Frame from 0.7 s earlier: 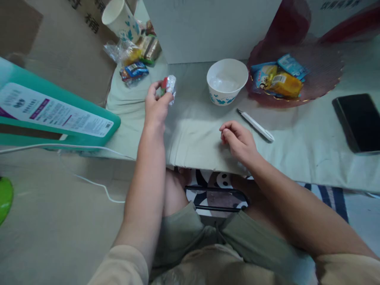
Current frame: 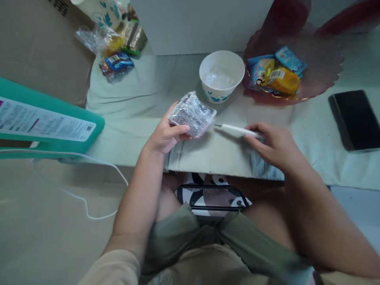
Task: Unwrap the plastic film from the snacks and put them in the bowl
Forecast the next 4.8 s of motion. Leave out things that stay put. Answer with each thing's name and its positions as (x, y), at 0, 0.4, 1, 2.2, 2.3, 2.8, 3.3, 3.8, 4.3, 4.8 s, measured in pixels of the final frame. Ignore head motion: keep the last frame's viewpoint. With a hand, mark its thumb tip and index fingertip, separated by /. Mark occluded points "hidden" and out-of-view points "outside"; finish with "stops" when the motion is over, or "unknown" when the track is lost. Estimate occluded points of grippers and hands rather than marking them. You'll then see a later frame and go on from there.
red, white and dark snack packets: (191, 116) (193, 114) (177, 104) (211, 131) (212, 132) (208, 134) (206, 138) (212, 134) stops
clear plastic film: (193, 115) (193, 113) (177, 102) (210, 129) (210, 130) (195, 125) (199, 132) (213, 129) (204, 133) (208, 148)
white utility knife: (239, 131) (241, 118) (234, 127) (254, 123) stops
left hand: (193, 128)/(189, 113) (194, 123)/(189, 108) (178, 112)/(175, 108) (204, 143)/(208, 135) (203, 144)/(203, 142) (180, 115)/(174, 113) (183, 112)/(180, 118) (163, 104)/(168, 107) (178, 136)/(176, 142) (180, 135)/(166, 147)
right hand: (245, 136)/(243, 135) (248, 128)/(242, 126) (240, 133)/(232, 130) (223, 138)/(218, 119) (223, 139)/(217, 120) (219, 145)/(211, 136) (222, 134)/(218, 135) (269, 122)/(257, 120) (236, 143)/(234, 146) (235, 150)/(236, 154)

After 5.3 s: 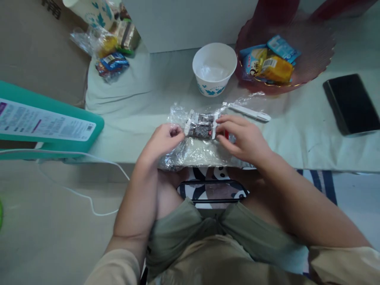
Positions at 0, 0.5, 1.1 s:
red, white and dark snack packets: (205, 127) (212, 119) (305, 32)
clear plastic film: (207, 136) (200, 125) (210, 132)
left hand: (187, 135)/(181, 141) (176, 119)/(171, 122) (173, 119)/(172, 119)
right hand: (220, 136)/(212, 127) (214, 132)/(206, 110) (318, 27)/(309, 16)

